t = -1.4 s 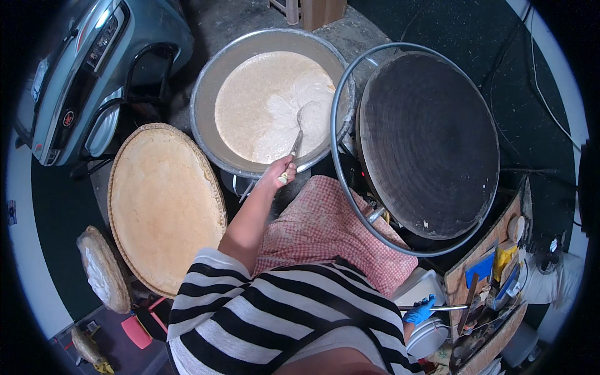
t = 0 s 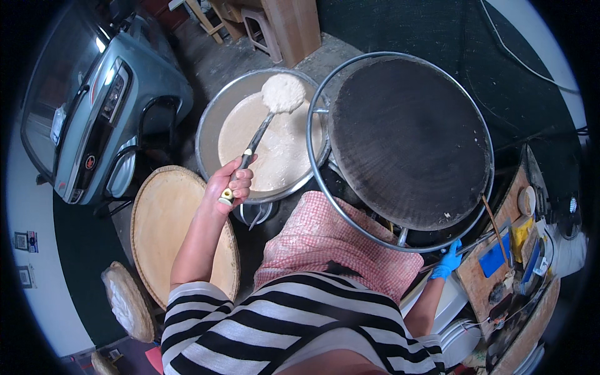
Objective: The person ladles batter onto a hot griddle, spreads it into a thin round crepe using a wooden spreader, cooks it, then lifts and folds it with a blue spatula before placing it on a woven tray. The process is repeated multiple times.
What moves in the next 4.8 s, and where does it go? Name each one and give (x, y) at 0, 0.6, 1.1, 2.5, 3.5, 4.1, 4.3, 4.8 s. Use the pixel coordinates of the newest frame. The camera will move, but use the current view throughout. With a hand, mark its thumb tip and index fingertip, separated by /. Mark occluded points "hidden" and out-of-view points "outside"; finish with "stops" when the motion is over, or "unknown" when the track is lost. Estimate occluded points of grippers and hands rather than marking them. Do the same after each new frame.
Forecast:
metal ladle: (262, 128) (351, 118) (319, 104) (267, 180) stops
wooden T-shaped spreader with metal handle: (486, 234) (492, 191) (405, 88) (386, 149) (389, 146) (375, 143) (399, 162) (394, 150)
left hand: (237, 158)/(256, 156) (326, 167)/(325, 148) (301, 150)/(310, 143) (341, 199)/(336, 205) (343, 202)/(343, 207) (324, 177)/(326, 184) (337, 201)/(340, 208) (325, 172)/(327, 180)
right hand: (456, 241)/(456, 237) (466, 213)/(467, 208) (402, 103)/(408, 92) (397, 187)/(395, 160) (395, 179)/(396, 155) (389, 184)/(387, 158) (405, 198)/(407, 172) (402, 186)/(401, 160)

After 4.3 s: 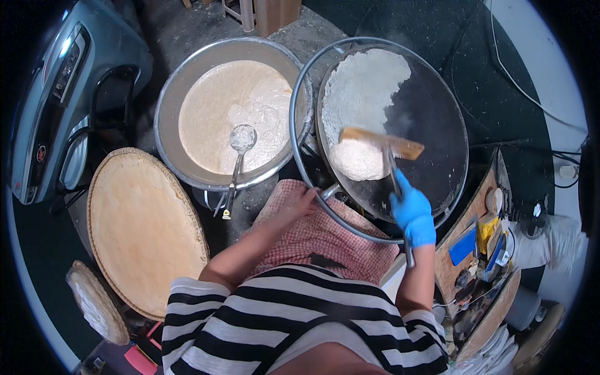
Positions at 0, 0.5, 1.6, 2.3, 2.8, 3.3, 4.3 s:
wooden T-shaped spreader with metal handle: (389, 157) (386, 145) (373, 150) (377, 134) (367, 135) (374, 150) (387, 155)
left hand: (316, 190)/(318, 196) (303, 157)/(304, 165) (297, 158)/(299, 162) (299, 151)/(300, 158) (314, 188)/(312, 194) (298, 158)/(299, 167) (297, 173)/(297, 177)
right hand: (394, 195)/(397, 168) (391, 182)/(392, 156) (385, 194)/(382, 166) (385, 174)/(386, 148) (378, 175)/(378, 148) (384, 194)/(383, 167) (395, 193)/(395, 165)

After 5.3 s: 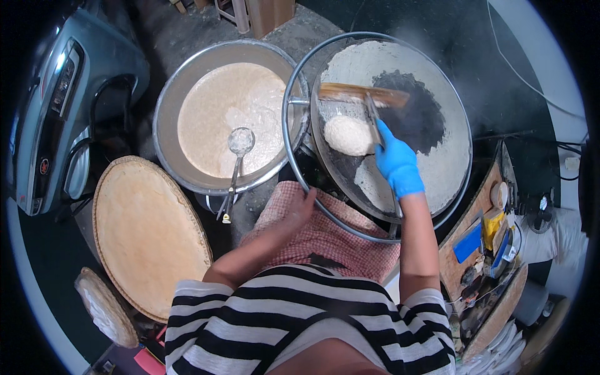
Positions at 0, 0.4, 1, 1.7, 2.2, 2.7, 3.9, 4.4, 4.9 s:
wooden T-shaped spreader with metal handle: (371, 110) (370, 115) (390, 98) (405, 104) (401, 121) (399, 133) (392, 121) (398, 135) (390, 143)
left hand: (311, 189)/(312, 193) (296, 155)/(297, 160) (299, 178)/(302, 180) (293, 158)/(298, 164) (303, 184)/(310, 190) (288, 160)/(295, 167) (304, 183)/(309, 189) (285, 159)/(292, 168) (286, 144)/(291, 153)
right hand: (379, 150)/(378, 122) (385, 157)/(380, 128) (426, 128)/(416, 110) (418, 135)/(419, 120) (410, 157)/(413, 139) (410, 168)/(412, 150) (410, 158)/(408, 140) (416, 167)/(415, 150) (410, 178)/(409, 162)

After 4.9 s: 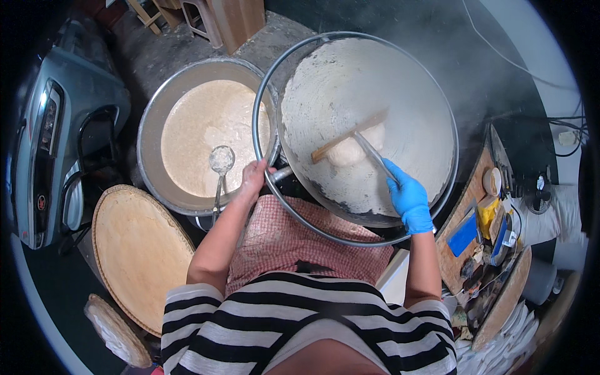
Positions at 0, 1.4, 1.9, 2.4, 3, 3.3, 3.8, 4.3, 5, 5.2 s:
wooden T-shaped spreader with metal handle: (365, 145) (378, 205) (381, 171) (276, 114) (348, 173) (373, 123) (365, 175) (307, 173) (327, 178) (339, 193)
blue scraper spatula: (462, 233) (462, 233) (462, 233) (462, 233) (462, 233) (462, 233) (462, 233) (465, 225) (424, 234) (399, 222)
round rotating griddle with metal ring: (367, 131) (369, 134) (364, 134) (361, 132) (378, 141) (376, 138) (367, 131) stops
left hand: (263, 159)/(269, 166) (278, 182)/(281, 191) (311, 217)/(313, 222) (281, 179)/(281, 188) (347, 215)/(345, 202) (341, 218)/(340, 208) (368, 213)/(366, 213) (318, 217)/(322, 207) (304, 200)/(320, 218) (319, 211)/(326, 229)
right hand: (389, 179)/(387, 163) (374, 245)/(383, 229) (406, 176)/(406, 178) (309, 118)/(320, 127) (355, 215)/(358, 201) (374, 154)/(374, 143) (366, 226)/(380, 207) (451, 228)/(472, 236) (430, 237)/(425, 226) (408, 223)/(399, 212)

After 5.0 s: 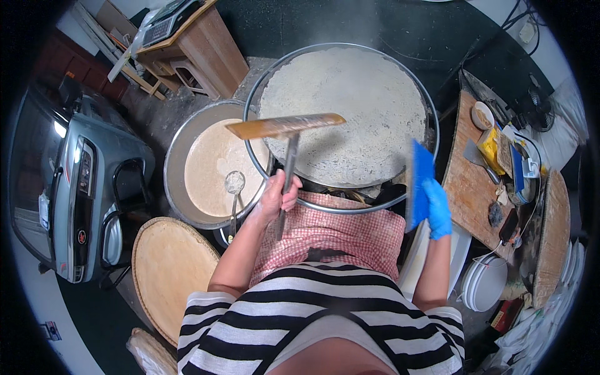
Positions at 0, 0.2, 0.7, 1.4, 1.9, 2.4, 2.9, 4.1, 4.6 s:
wooden T-shaped spreader with metal handle: (292, 148) (307, 159) (317, 135) (262, 150) (241, 157) (230, 155) (240, 150) (251, 147) hidden
blue scraper spatula: (419, 184) (380, 174) (373, 126) (334, 178) (321, 164) (291, 158) (398, 154) (335, 182) (389, 174)
left hand: (278, 169)/(299, 185) (293, 176)/(309, 194) (308, 166)/(316, 173) (256, 188)/(271, 187) (242, 193)/(256, 191) (235, 193)/(249, 188) (243, 187)/(256, 183) (252, 186)/(266, 182) unknown
right hand: (425, 183)/(421, 178) (387, 170)/(381, 168) (394, 147)/(396, 133) (357, 187)/(345, 175) (341, 172)/(333, 162) (301, 171)/(296, 163) (408, 169)/(401, 157) (359, 200)/(341, 181) (390, 182)/(390, 171)

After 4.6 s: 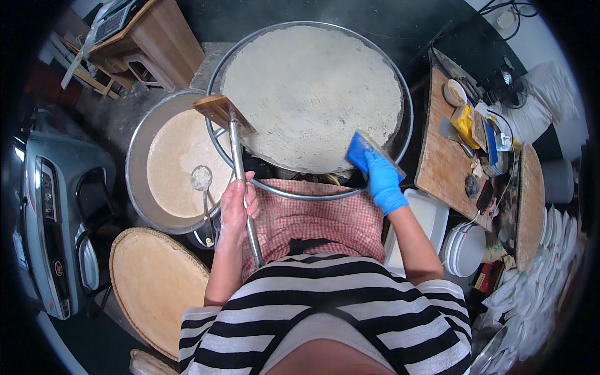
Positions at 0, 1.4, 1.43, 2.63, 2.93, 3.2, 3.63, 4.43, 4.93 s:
blue scraper spatula: (367, 155) (382, 120) (380, 123) (349, 119) (325, 142) (338, 121) (380, 118) (345, 126) (311, 141)
right hand: (369, 162)/(368, 151) (393, 138)/(387, 122) (390, 142)/(386, 125) (356, 133)/(348, 116) (342, 154)/(334, 136) (348, 115)/(354, 106) (385, 117)/(392, 116) (358, 137)/(350, 126) (319, 154)/(310, 142)

